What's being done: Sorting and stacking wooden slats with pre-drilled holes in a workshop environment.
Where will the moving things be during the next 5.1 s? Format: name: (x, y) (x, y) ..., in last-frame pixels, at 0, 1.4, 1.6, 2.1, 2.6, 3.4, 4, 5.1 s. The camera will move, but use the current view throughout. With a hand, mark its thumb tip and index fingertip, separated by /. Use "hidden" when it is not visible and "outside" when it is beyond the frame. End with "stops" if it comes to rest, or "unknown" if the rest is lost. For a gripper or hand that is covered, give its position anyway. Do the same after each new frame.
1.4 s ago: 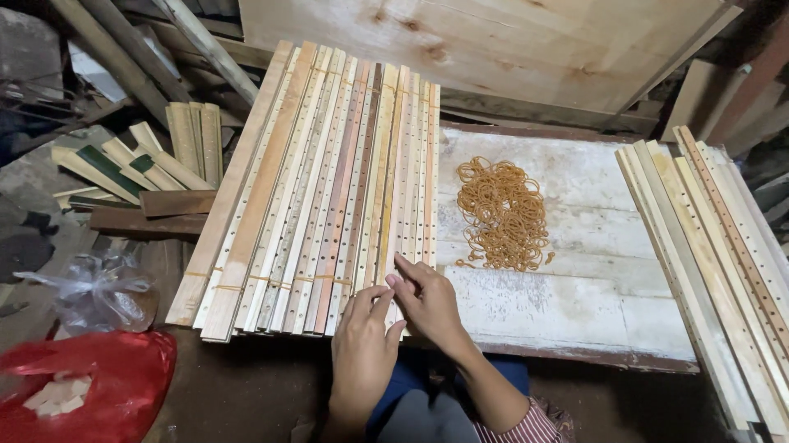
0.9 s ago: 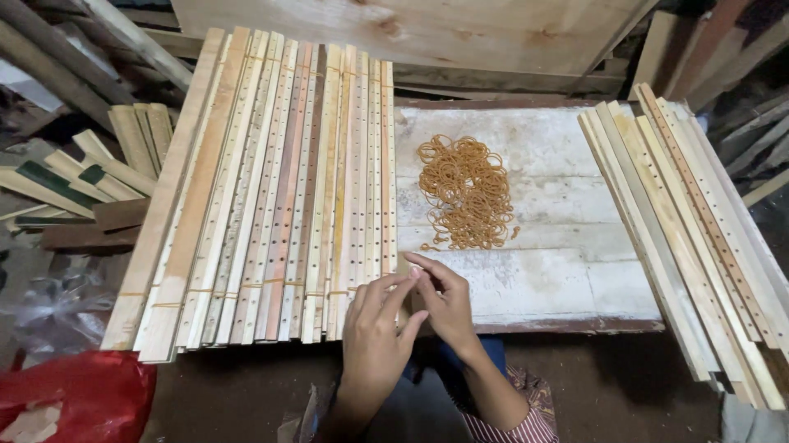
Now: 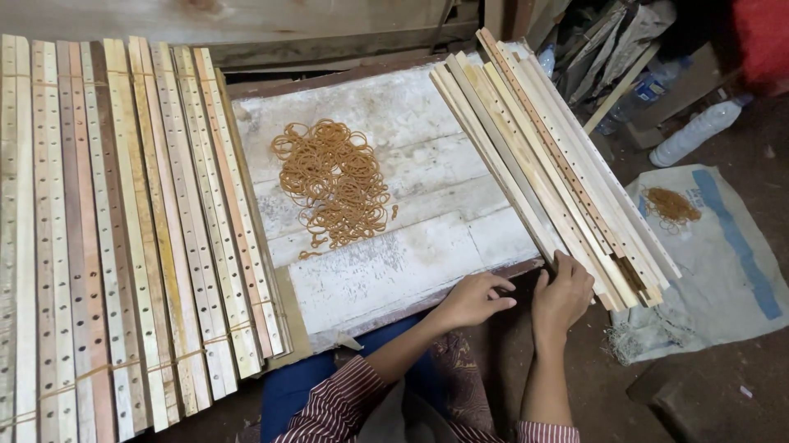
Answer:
bundle of drilled wooden slats: (501, 176) (414, 227) (434, 201) (294, 286) (26, 388) (70, 376) (48, 388) (66, 384)
orange rubber band: hidden hidden hidden hidden hidden hidden (356, 189) (389, 255)
left hand: (514, 301)/(514, 291) (413, 318)/(403, 290) (394, 334)/(390, 301) (176, 346)/(156, 318) outside (327, 295)/(315, 273) stops
right hand: (544, 277)/(557, 256) (408, 263)/(400, 268) (422, 236)/(418, 232) (471, 204)/(476, 183) (353, 235)/(370, 209) (410, 227)/(392, 217) (352, 186)/(351, 183) (382, 281)/(362, 227)

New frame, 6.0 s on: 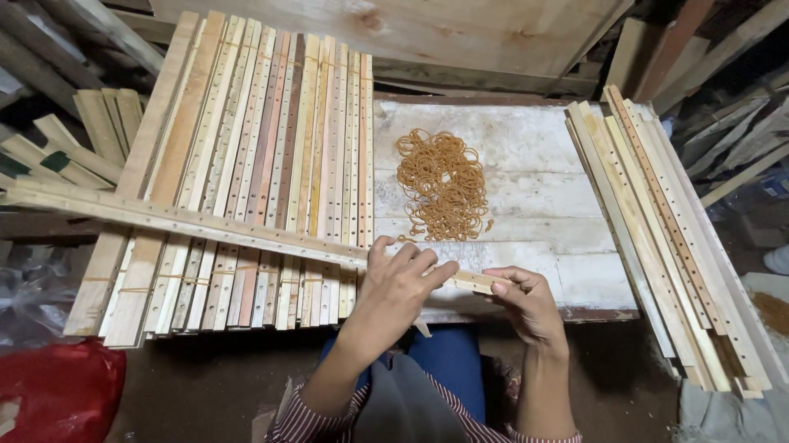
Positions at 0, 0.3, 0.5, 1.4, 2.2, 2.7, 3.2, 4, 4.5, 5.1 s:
bundle of drilled wooden slats: (259, 237) (375, 126) (435, 136) (504, 154) (584, 214) (387, 235) (253, 240) (245, 244) stops
orange rubber band: (475, 282) (497, 271) (488, 276) (474, 306) (407, 336) (190, 243) (79, 242) (86, 238) stops
orange rubber band: hidden hidden hidden hidden hidden hidden hidden (473, 198) (473, 192) (486, 229)
left hand: (441, 282)/(452, 272) (467, 258)/(455, 227) (480, 239)/(444, 206) (490, 270)/(481, 245) (477, 297)/(478, 269) (271, 268)/(304, 226) (183, 268)/(190, 227) (446, 255)/(443, 235) stops
right hand: (496, 286)/(488, 274) (506, 288)/(499, 275) (492, 297)/(490, 287) (472, 301)/(461, 306) (509, 268)/(516, 258) (578, 227)/(573, 216) (480, 229)/(481, 220) (473, 196)/(472, 189) (470, 184)/(473, 192) (499, 252)/(493, 212)

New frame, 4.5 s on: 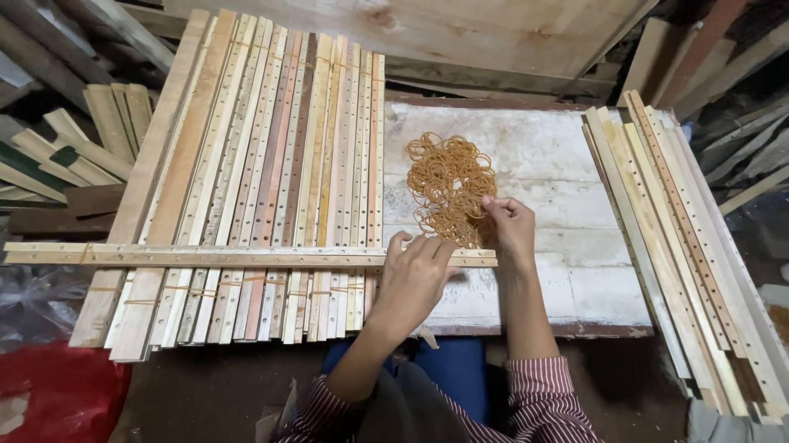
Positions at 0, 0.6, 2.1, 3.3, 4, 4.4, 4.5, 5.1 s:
bundle of drilled wooden slats: (250, 256) (251, 257) (259, 268) (462, 174) (401, 164) (217, 191) (185, 187) (149, 174)
orange rubber band: (485, 206) (498, 247) (473, 295) (466, 330) (397, 370) hidden hidden hidden
left hand: (460, 274)/(455, 251) (459, 277)/(458, 254) (463, 304)/(471, 283) (471, 294)/(462, 259) (396, 319)/(388, 272) (213, 305)/(222, 261) (186, 293)/(195, 254) (122, 230)/(141, 206)
right hand: (482, 198)/(485, 206) (511, 273)/(505, 228) (493, 297)/(486, 283) (478, 321)/(459, 307) (412, 355)/(428, 303) outside/(175, 420) outside/(137, 410) (93, 373)/(76, 321)

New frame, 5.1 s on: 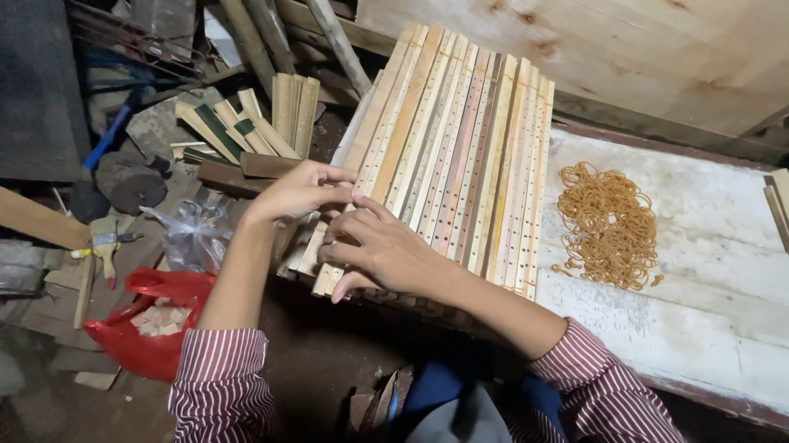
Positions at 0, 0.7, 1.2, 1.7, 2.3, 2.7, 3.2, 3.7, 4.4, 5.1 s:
pale yellowish wooden slat: outside outside outside outside outside outside (749, 274) (730, 277) (738, 279) (741, 280)
greyish wooden slat: outside outside outside outside outside outside outside outside outside (730, 282)
left hand: (353, 191)/(363, 175) (358, 188)/(352, 149) (385, 228)/(352, 166) (665, 366)/(668, 333) (748, 385)/(757, 382) (749, 382)/(757, 377) (706, 342)/(696, 316) (686, 335)/(682, 308) (692, 340)/(694, 321) (694, 338)/(695, 321)
right hand: (333, 301)/(326, 255) (336, 311)/(315, 248) (514, 360)/(505, 305) (659, 375)/(665, 354) outside outside (690, 369)/(705, 362) (676, 358)/(685, 354) outside (722, 370)/(739, 362)

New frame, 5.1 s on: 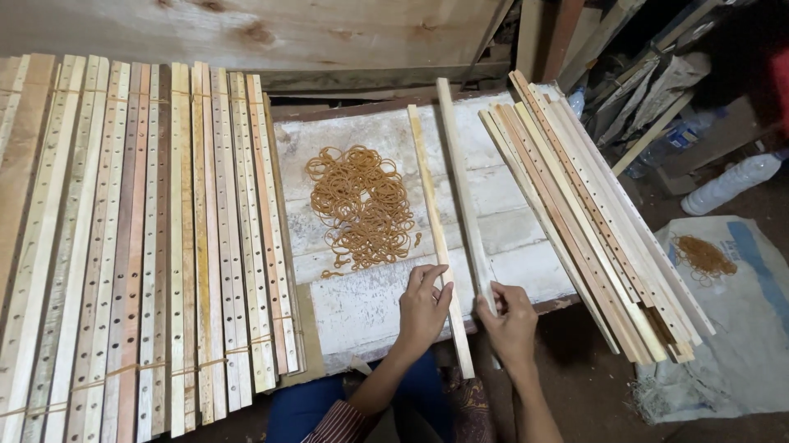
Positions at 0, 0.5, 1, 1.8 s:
greyish wooden slat: (469, 215) (444, 234) stops
thin cream wooden slat: (546, 228) (546, 228) (545, 225) (526, 224)
right hand: (481, 298)/(491, 284) (456, 313)/(463, 292) (576, 312)/(573, 285) (547, 298)/(548, 282)

